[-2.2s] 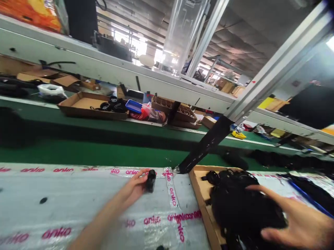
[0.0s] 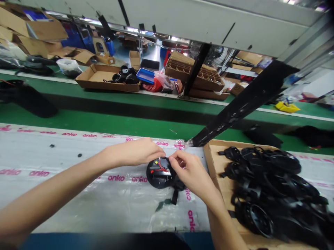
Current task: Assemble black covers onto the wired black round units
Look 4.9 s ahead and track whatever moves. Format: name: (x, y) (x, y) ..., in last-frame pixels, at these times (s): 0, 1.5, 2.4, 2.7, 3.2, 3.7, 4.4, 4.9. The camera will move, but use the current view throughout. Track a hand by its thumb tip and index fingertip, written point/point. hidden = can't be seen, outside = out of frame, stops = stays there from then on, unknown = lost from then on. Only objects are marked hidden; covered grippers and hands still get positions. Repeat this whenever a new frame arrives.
black round cover with strap: (179, 183) (179, 183) (187, 173) (189, 163) (190, 169) (184, 169) (178, 170) (178, 172)
left hand: (165, 155)/(158, 164) (152, 160)/(146, 167) (166, 164)/(170, 165) (166, 163)/(160, 165) (166, 164)/(167, 166) (166, 165)/(167, 166) (166, 166)/(167, 167) (161, 164)/(157, 163)
right hand: (170, 158)/(169, 166) (183, 168)/(185, 157) (197, 174)/(181, 156) (192, 168)/(187, 147) (188, 179)/(190, 149) (181, 179)/(188, 149) (178, 185)/(176, 150) (177, 185)/(182, 152)

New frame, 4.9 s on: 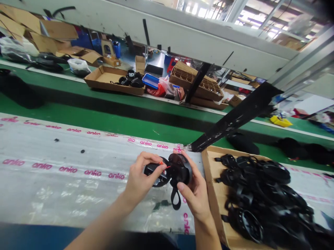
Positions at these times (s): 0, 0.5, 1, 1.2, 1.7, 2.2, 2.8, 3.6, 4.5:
black cylindrical wired unit: (158, 172) (160, 173) (160, 172) (159, 173) (157, 177) (159, 178) (156, 180) stops
black round cover with strap: (180, 170) (182, 170) (182, 172) (179, 171) (159, 173) (159, 174) (157, 176) (156, 177) (157, 174)
left hand: (163, 164)/(159, 163) (165, 167)/(169, 165) (166, 167)/(169, 165) (164, 168)/(163, 169) (148, 161)/(158, 154) (151, 162)/(161, 160) (151, 161)/(159, 160) (152, 161)/(163, 160) (151, 162)/(161, 159)
right hand: (178, 183)/(183, 154) (177, 182)/(184, 154) (177, 186)/(182, 156) (172, 187)/(181, 154) (145, 182)/(165, 156) (171, 174)/(173, 165) (169, 173)/(172, 164) (171, 174)/(173, 166) (171, 174)/(170, 166)

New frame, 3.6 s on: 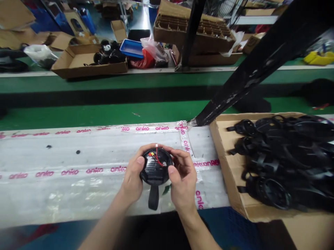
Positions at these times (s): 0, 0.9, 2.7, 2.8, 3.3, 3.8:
black cylindrical wired unit: (156, 170) (151, 179) (86, 92) stops
black round cover with strap: (156, 166) (151, 173) (68, 70) stops
black cylindrical wired unit: hidden hidden (311, 154) (238, 181) (171, 171) (168, 174)
left hand: (142, 154)/(157, 148) (140, 155)/(156, 147) (123, 128)/(120, 120) (161, 164)/(160, 134) (173, 198)/(168, 153) (165, 187)/(157, 157)
right hand: (168, 165)/(171, 153) (169, 164)/(167, 154) (323, 174)/outside (259, 190)/(242, 167) (181, 185)/(184, 154) (175, 184)/(178, 159)

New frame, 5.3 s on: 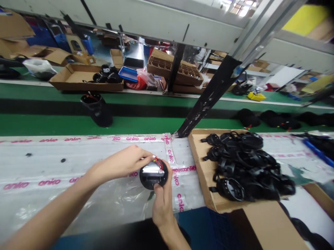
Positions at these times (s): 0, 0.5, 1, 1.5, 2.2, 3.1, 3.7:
black round cover with strap: hidden (226, 181) (204, 165) (172, 172) (187, 168) (179, 172) (179, 169)
left hand: (155, 157)/(148, 171) (153, 157)/(153, 160) (164, 167)/(158, 164) (164, 165)/(159, 165) (165, 164)/(162, 169) (164, 165)/(164, 170) (165, 165)/(168, 167)
right hand: (158, 181)/(161, 161) (220, 165)/(222, 169) (204, 169)/(207, 170) (172, 180)/(171, 162) (189, 185)/(190, 151) (180, 187)/(179, 156) (183, 181)/(179, 157)

